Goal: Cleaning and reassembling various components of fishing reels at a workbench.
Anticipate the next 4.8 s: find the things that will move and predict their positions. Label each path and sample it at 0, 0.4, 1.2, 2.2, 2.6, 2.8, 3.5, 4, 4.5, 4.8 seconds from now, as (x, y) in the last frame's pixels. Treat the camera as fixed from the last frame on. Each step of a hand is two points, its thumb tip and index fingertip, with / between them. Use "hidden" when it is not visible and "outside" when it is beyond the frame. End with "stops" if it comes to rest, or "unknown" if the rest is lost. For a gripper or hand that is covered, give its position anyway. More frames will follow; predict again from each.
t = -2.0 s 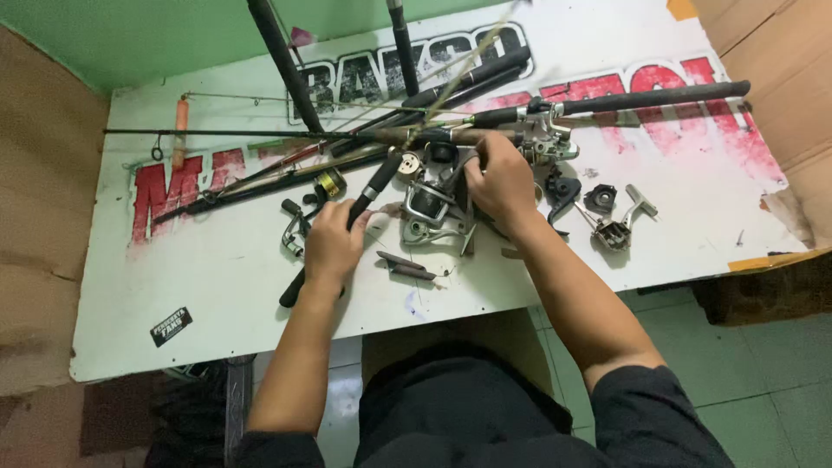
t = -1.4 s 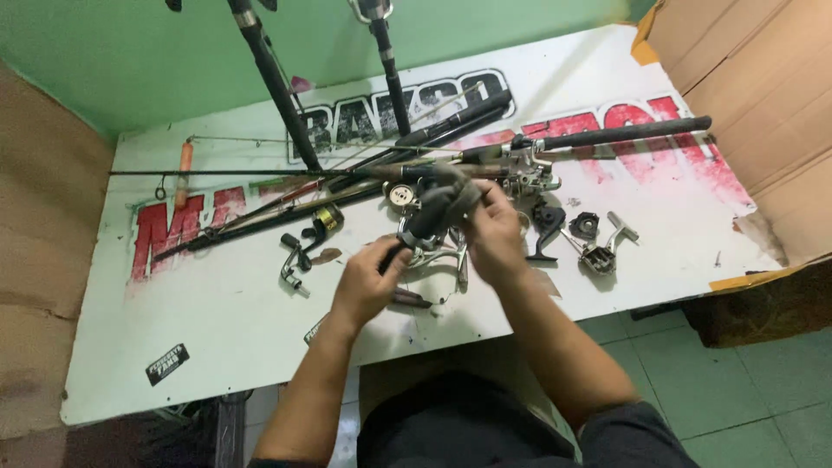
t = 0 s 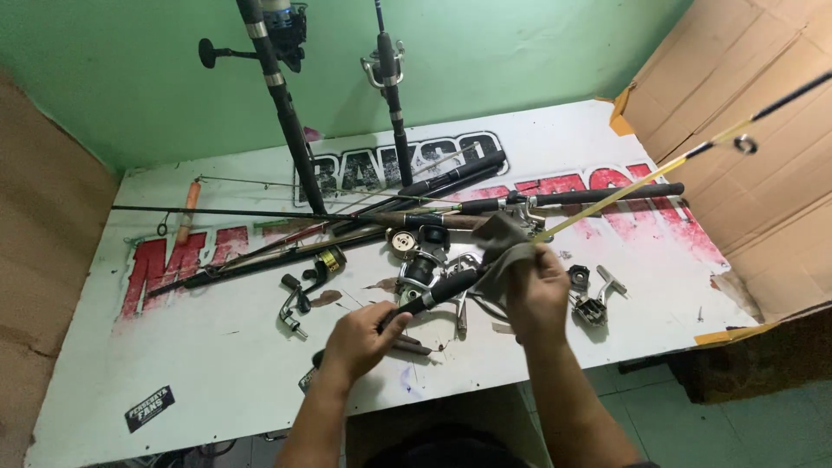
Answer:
yellow fishing rod with black handle: (471, 276) (457, 283) (433, 292) (432, 290) (431, 290) (429, 289) (428, 290) (439, 285) stops
gray cleaning cloth: (504, 250) (493, 259) (478, 269) (505, 244) (464, 270) (510, 245) (451, 276) (461, 270) (509, 252) (464, 271)
left hand: (405, 314)/(399, 321) (407, 318)/(392, 322) (387, 320)/(366, 322) (387, 320)/(369, 319) (388, 319)/(370, 316) (389, 318)/(371, 319) (392, 319)/(370, 320) (396, 316)/(385, 314) stops
right hand: (520, 250)/(509, 253) (517, 260)/(503, 264) (496, 270)/(481, 267) (527, 241)/(513, 244) (482, 267)/(474, 270) (519, 244)/(513, 242) (453, 278)/(450, 272) (465, 280)/(461, 267) (513, 251)/(506, 259) (467, 278)/(460, 273)

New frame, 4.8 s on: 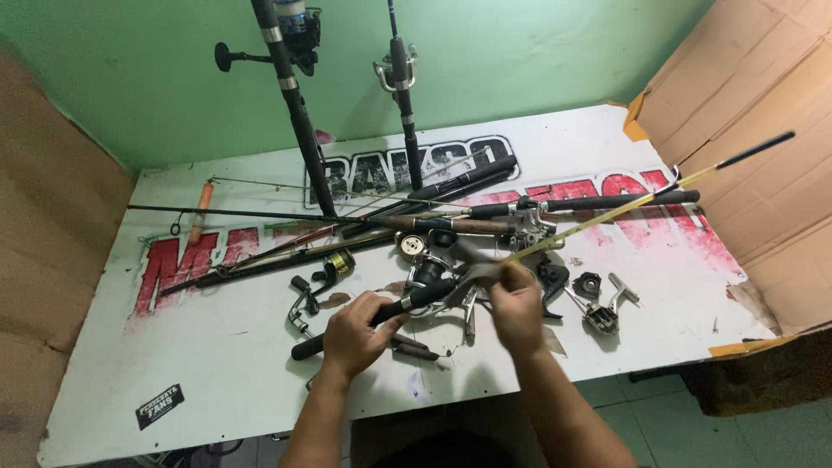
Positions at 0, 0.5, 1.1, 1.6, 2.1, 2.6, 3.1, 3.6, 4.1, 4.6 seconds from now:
yellow fishing rod with black handle: (450, 285) (448, 285) (447, 287) (444, 292) (442, 295) (461, 257) (468, 256) (452, 235) (445, 246) (455, 251)
gray cleaning cloth: (477, 269) (495, 261) (548, 237) (514, 258) (583, 224) (463, 259) (471, 263) (437, 287) (429, 297) (431, 294)
left hand: (407, 314)/(391, 311) (407, 315)/(394, 313) (404, 319)/(391, 314) (401, 322)/(386, 316) (391, 326)/(373, 324) (417, 305)/(413, 314) (417, 306)/(414, 320) (414, 293)/(422, 314) (407, 299)/(415, 332) (412, 303)/(415, 329)
right hand: (480, 276)/(473, 271) (502, 258)/(495, 260) (560, 234)/(551, 245) (520, 257)/(517, 261) (594, 225)/(598, 226) (455, 262)/(455, 257) (475, 256)/(469, 265) (435, 280)/(434, 266) (423, 290)/(420, 280) (428, 291)/(422, 278)

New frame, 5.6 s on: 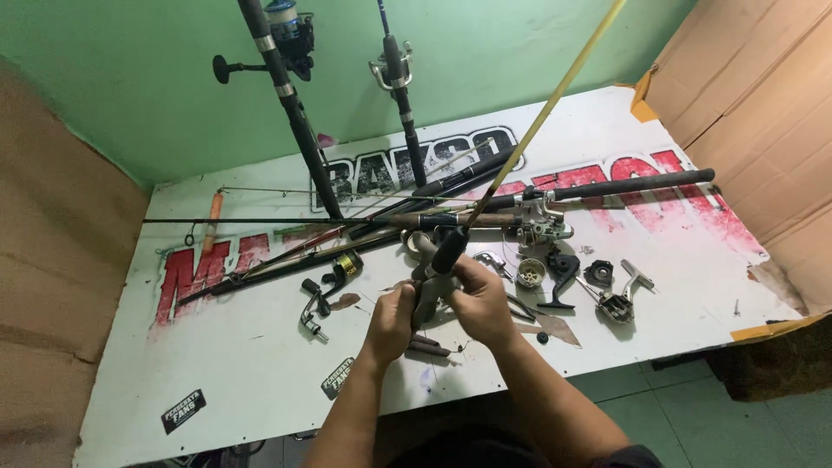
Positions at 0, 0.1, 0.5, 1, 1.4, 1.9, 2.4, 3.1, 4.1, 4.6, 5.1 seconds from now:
yellow fishing rod with black handle: (459, 237) (462, 232) (477, 231) (490, 219) (491, 213) (501, 216) (508, 220) (515, 225) (510, 223) (511, 223) (502, 222)
gray cleaning cloth: (433, 281) (438, 275) (441, 274) (451, 282) (456, 276) (455, 293) (462, 281) (471, 279) (465, 279) (472, 284) (460, 291)
left hand: (406, 282)/(420, 318) (412, 287)/(417, 319) (413, 305)/(419, 327) (422, 309)/(428, 335) (429, 318)/(437, 335) (432, 323)/(440, 329) (440, 331)/(436, 313) (435, 337)/(439, 332) (440, 338)/(427, 325) (441, 340)/(431, 329) (434, 335)/(429, 332)
right hand: (428, 278)/(424, 270) (441, 271)/(431, 267) (445, 271)/(439, 262) (456, 277)/(448, 272) (469, 271)/(455, 265) (463, 292)/(454, 285) (471, 277)/(460, 266) (486, 274)/(471, 269) (474, 275)/(460, 270) (486, 276)/(474, 265) (473, 285)/(462, 287)

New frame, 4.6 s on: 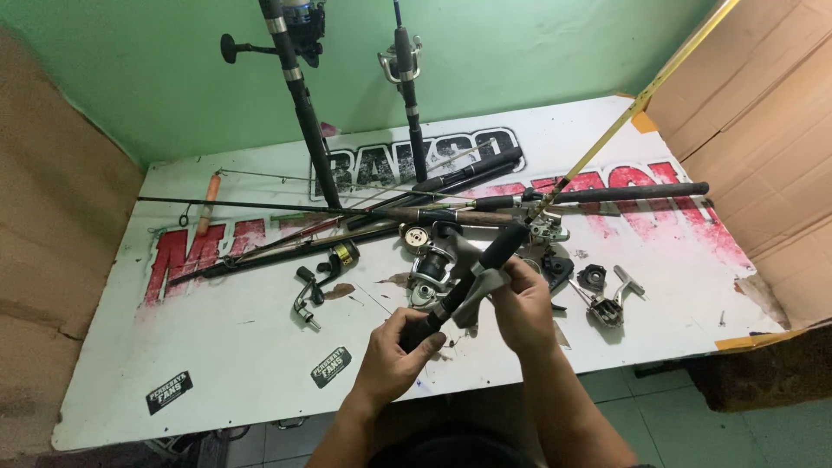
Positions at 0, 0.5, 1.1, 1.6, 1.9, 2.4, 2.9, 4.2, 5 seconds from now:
yellow fishing rod with black handle: (519, 226) (509, 224) (516, 228) (524, 230) (530, 240) (521, 232) stops
gray cleaning cloth: (478, 283) (466, 290) (460, 295) (471, 291) (482, 294) (475, 298) (494, 293) (487, 292) (478, 292)
left hand: (445, 338)/(434, 327) (438, 333)/(432, 330) (440, 332)/(440, 324) (439, 326)/(440, 329) (433, 325)/(432, 327) (429, 324)/(430, 325) (431, 324)/(429, 332) (435, 328)/(434, 326) (424, 326)/(433, 338)
right hand: (493, 276)/(481, 265) (480, 284)/(468, 286) (470, 290)/(459, 288) (475, 281)/(467, 263) (492, 280)/(478, 261) (486, 286)/(476, 262) (498, 269)/(481, 255) (493, 275)/(480, 262) (490, 280)/(472, 278)

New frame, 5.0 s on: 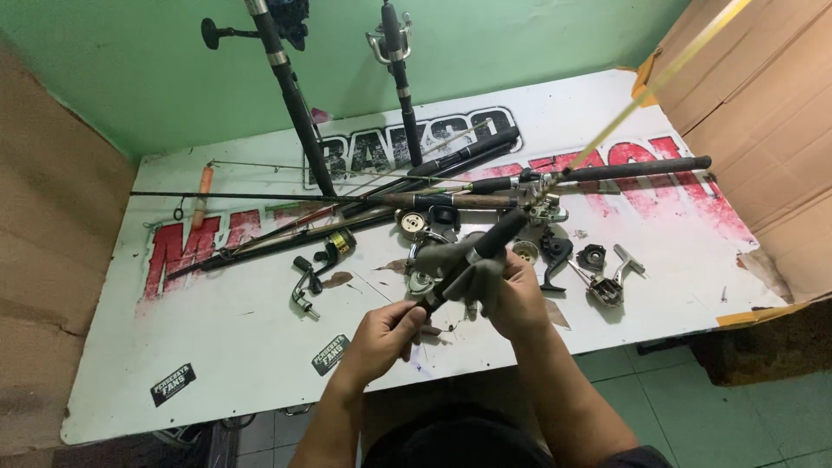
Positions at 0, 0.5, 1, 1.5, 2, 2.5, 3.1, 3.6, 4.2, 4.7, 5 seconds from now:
yellow fishing rod with black handle: (519, 216) (520, 214) (519, 227) (523, 212) (527, 221) (525, 198) (524, 193) (526, 180) (545, 194) (531, 180) (540, 190)
gray cleaning cloth: (473, 277) (472, 268) (474, 285) (480, 270) (484, 272) (478, 272) (475, 274) (477, 287) (458, 303) (460, 295) (462, 302)
left hand: (421, 312)/(431, 324) (433, 311)/(420, 298) (420, 309)/(427, 347) (422, 310)/(434, 305) (432, 314)/(433, 304) (426, 306)/(439, 312) (420, 303)/(440, 313) (425, 300)/(439, 302) (440, 309)/(443, 320) (438, 305)/(439, 304) (432, 307)/(434, 341)
right hand: (485, 265)/(467, 262) (484, 257)/(475, 252) (469, 272)/(468, 269) (479, 260)/(481, 251) (478, 266)/(480, 251) (470, 262)/(476, 247) (472, 258)/(476, 248) (453, 279)/(463, 278) (443, 295)/(450, 291) (453, 279)/(458, 281) (447, 300)/(454, 295)

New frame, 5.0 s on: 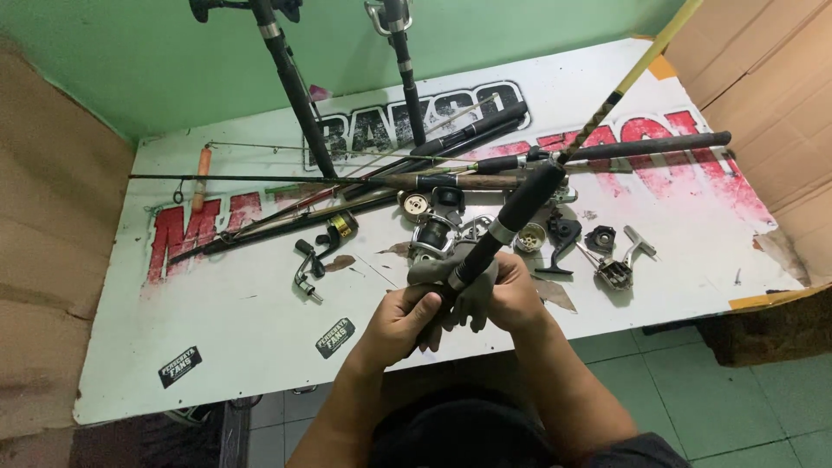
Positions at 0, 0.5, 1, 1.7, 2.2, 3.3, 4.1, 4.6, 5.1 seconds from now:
yellow fishing rod with black handle: (551, 170) (545, 161) (545, 167) (535, 168) (539, 194) (513, 224) (497, 211) (497, 234) (499, 232)
gray cleaning cloth: (468, 286) (456, 268) (461, 271) (454, 269) (488, 255) (510, 245) (519, 235) (521, 237) (517, 225)
left hand: (437, 291)/(439, 325) (450, 285)/(433, 273) (450, 293)/(430, 280) (444, 294)/(440, 293) (440, 303)/(437, 298) (441, 301)/(431, 284) (429, 298)/(419, 285) (418, 303)/(409, 291) (416, 294)/(403, 285)
right hand: (452, 284)/(459, 278) (448, 264)/(452, 255) (457, 259)/(462, 256) (446, 264)/(455, 257) (485, 238)/(490, 234) (500, 228)/(496, 201) (501, 229)/(488, 212) (498, 206)/(500, 213) (515, 215)/(513, 213)

